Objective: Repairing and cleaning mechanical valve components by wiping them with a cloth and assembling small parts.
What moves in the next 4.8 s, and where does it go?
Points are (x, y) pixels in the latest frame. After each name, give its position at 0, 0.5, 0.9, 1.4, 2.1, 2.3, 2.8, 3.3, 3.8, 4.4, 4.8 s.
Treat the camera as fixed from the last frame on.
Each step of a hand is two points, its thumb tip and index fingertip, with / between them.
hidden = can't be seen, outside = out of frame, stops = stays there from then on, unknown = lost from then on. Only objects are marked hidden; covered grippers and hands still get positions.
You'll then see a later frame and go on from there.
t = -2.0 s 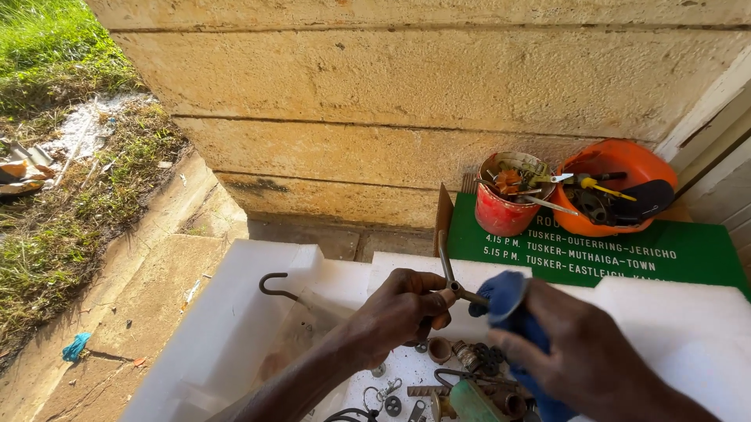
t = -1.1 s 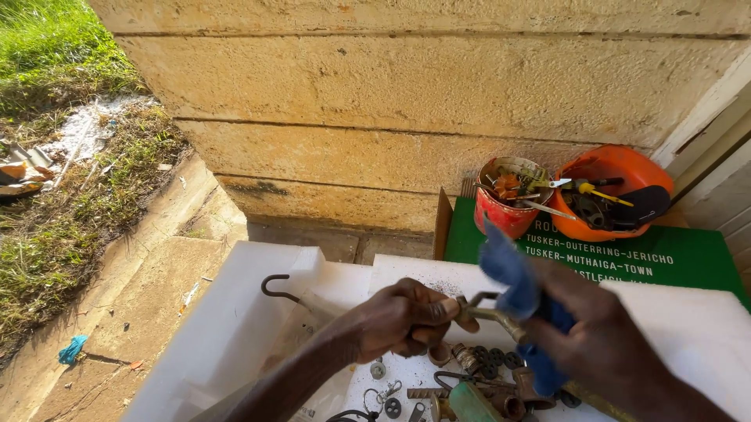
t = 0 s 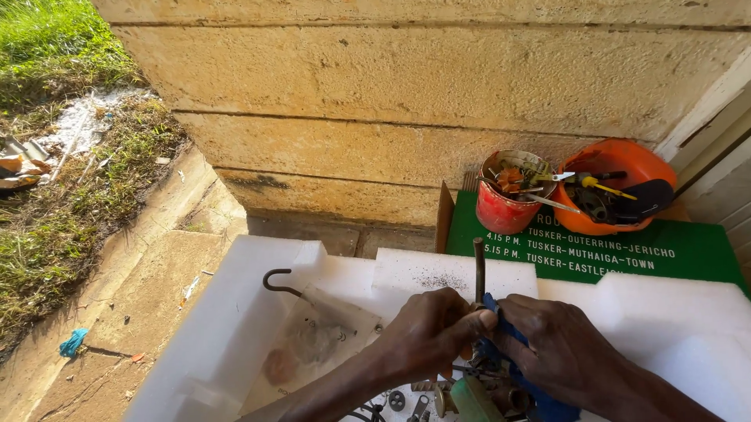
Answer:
three-armed metal sprinkler rotor: (480, 307) (487, 310) (483, 302) (459, 309) (452, 306) (410, 270) (475, 351) (446, 324) (407, 350) (391, 344) (417, 350)
blue cloth: (519, 358) (546, 384) (535, 375) (525, 345) (525, 382) (579, 369) (533, 358) (524, 339) (572, 365) outside (579, 421)
green cylindrical fitting: (474, 401) (474, 401) (474, 401) (474, 401) (474, 401) (474, 401) (474, 401) (474, 401) (490, 419) (431, 356) (412, 345)
left hand: (494, 314)/(474, 346) (493, 295)/(491, 319) (483, 299)/(479, 299) (449, 253)/(448, 259) (470, 286)/(468, 277) (416, 240)/(418, 267) (494, 300)/(482, 359) (478, 316)/(488, 340) outside/(526, 406) (409, 383)/(411, 351) (423, 353)/(461, 355)
right hand: (488, 331)/(499, 336) (513, 349)/(490, 344) (494, 349)/(504, 352) (507, 328)/(516, 330) (498, 363)/(483, 367) (537, 338)/(520, 334) (499, 306)/(486, 306) (501, 318)/(512, 324) (522, 317)/(517, 325) (519, 408)/(566, 404) outside

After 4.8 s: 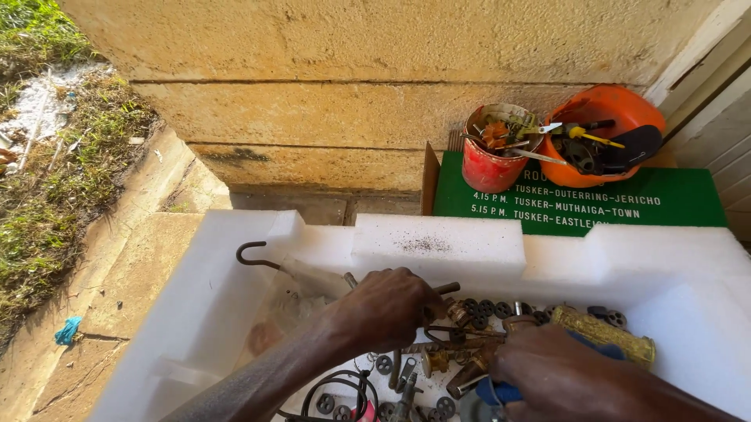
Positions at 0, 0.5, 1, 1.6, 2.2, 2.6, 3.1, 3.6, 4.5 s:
three-armed metal sprinkler rotor: (397, 314) (346, 306) stops
blue cloth: (563, 369) (584, 365) (576, 368) (532, 390) stops
grey metal disc: (483, 408) (495, 345) (453, 307) (472, 308) (497, 281) (491, 282) (501, 285) (497, 284) (486, 291)
green cylindrical fitting: (396, 311) (368, 299) stops
left hand: (408, 315)/(447, 314) (475, 342)/(468, 332) (459, 312)/(464, 312) (476, 309)/(484, 307) (483, 289)/(489, 288) (476, 278)/(487, 309) (495, 305)/(488, 284) (490, 294)/(501, 280) (473, 269)/(491, 295)
right hand: (503, 419)/(517, 401) (503, 336)/(525, 350) (495, 332)/(523, 346) (472, 322)/(458, 296) (499, 264)/(482, 278) (490, 282)/(486, 282) (502, 276)/(487, 289) (491, 291)/(480, 272) (489, 296)/(483, 284)

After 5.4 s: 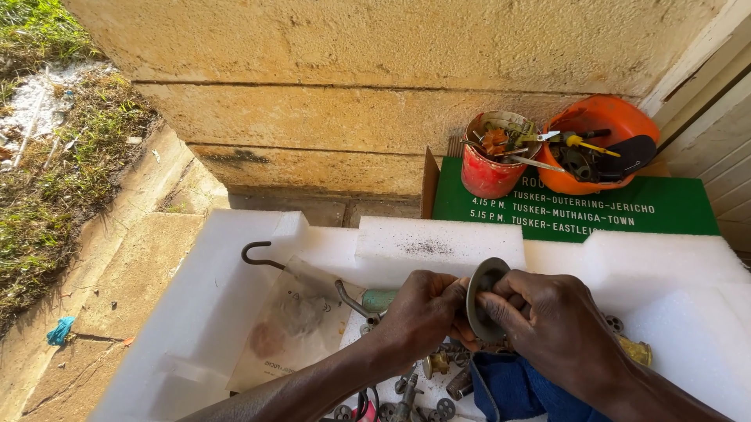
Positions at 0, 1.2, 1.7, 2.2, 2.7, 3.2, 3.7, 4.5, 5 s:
grey metal disc: (489, 300) (501, 284) (495, 283) (489, 288) (481, 291) (478, 289) stops
left hand: (476, 274)/(487, 320) (486, 289)/(488, 279) (479, 279)/(492, 293) (455, 247)/(491, 302) (469, 258)/(491, 302) (466, 252)/(491, 290) (464, 249)/(488, 287) (468, 252)/(484, 300) (466, 250)/(490, 283)
right hand: (486, 301)/(491, 302) (510, 285)/(502, 311) (494, 282)/(510, 300) (488, 296)/(491, 278) (496, 300)/(470, 285) (477, 307)/(480, 281) (479, 293)/(468, 268) (482, 294)/(469, 268) (492, 294)/(464, 275)

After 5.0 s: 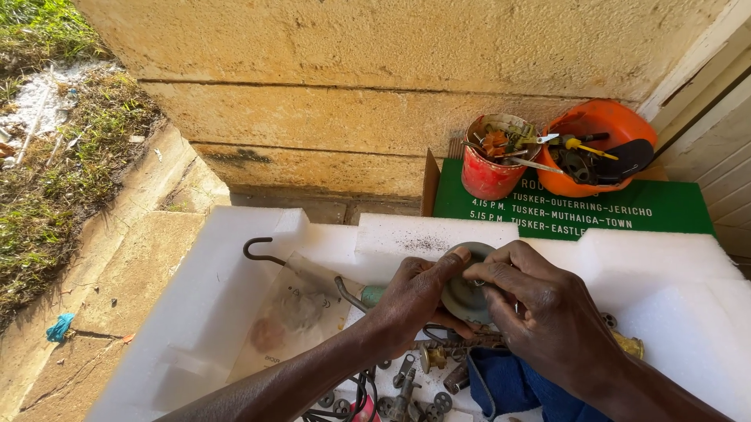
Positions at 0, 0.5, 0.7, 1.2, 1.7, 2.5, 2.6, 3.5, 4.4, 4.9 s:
small silver nut: (479, 282) (482, 277) (488, 271) (483, 282) (484, 289) stops
left hand: (466, 248)/(490, 281) (463, 247)/(485, 282) (465, 249)/(489, 286) (468, 251)/(489, 299) (471, 257)/(489, 304) (473, 258)/(484, 314) (476, 258)/(491, 306) (470, 256)/(483, 308) stops
right hand: (491, 291)/(464, 272) (484, 290)/(465, 265) (482, 285)/(479, 260) (479, 295)/(470, 272) (478, 301)/(472, 277) (463, 310)/(498, 298) (466, 315)/(479, 278) (477, 310)/(472, 276) (472, 304)/(496, 300) (478, 316)/(475, 277)

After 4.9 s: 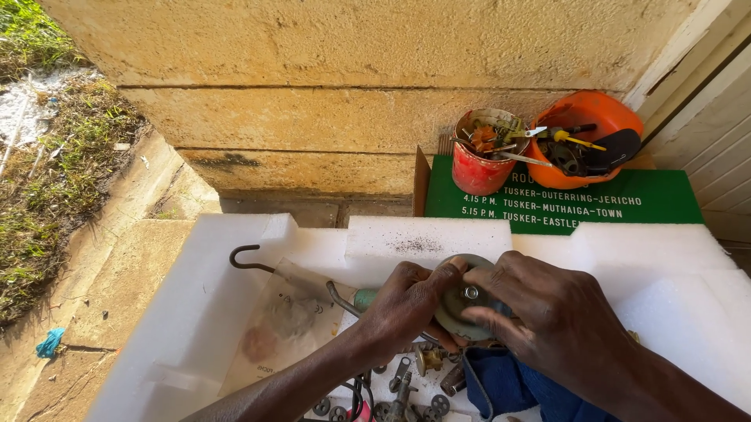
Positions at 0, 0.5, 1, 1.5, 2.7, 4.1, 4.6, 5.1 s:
grey metal disc: (469, 295) (470, 299) (470, 301) (474, 289) (480, 280) (415, 251) (408, 255) (442, 284)
small silver nut: (471, 292) (473, 298) (474, 301) (479, 288) (484, 276) hidden hidden hidden
left hand: (460, 259)/(476, 308) (466, 262)/(479, 315) (467, 261)/(485, 311) (434, 235)/(485, 288) (475, 298)/(494, 285) (425, 236)/(431, 244) (414, 241)/(416, 252) (450, 281)/(459, 275)
right hand: (469, 316)/(465, 277) (468, 309)/(477, 294) (464, 308)/(482, 300) (472, 302)/(475, 284) (481, 290)/(473, 265) (428, 345)/(418, 336) (450, 358)/(427, 368) (456, 332)/(456, 227)

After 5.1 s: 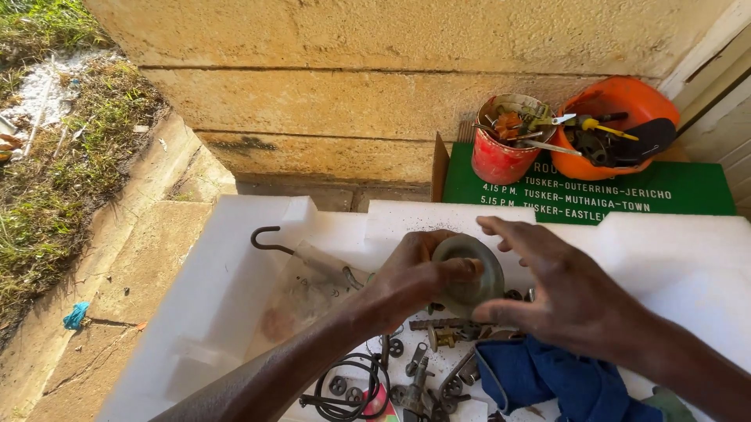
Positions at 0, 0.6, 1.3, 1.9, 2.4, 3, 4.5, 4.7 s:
blue cloth: (557, 381) (557, 381) (557, 381) (557, 381) (557, 381) (565, 369) (603, 265) (603, 265)
grey metal disc: (466, 274) (488, 300) (490, 309) (482, 307) stops
small metal washer: hidden hidden (375, 319) (373, 315) (372, 269) (413, 293) (401, 265) (402, 278)
left hand: (475, 271)/(483, 265) (495, 287)/(460, 228) (384, 308)/(367, 313) (368, 323)/(363, 331) (382, 282)/(361, 279) (430, 303)/(429, 286) (420, 272)/(416, 273) (418, 286)/(417, 287)
right hand: (478, 323)/(481, 217) (481, 323)/(467, 262) (489, 313)/(483, 284) (493, 312)/(486, 271) (481, 308)/(464, 283) (506, 360)/(475, 346) (502, 328)/(482, 318) (487, 341)/(451, 332)

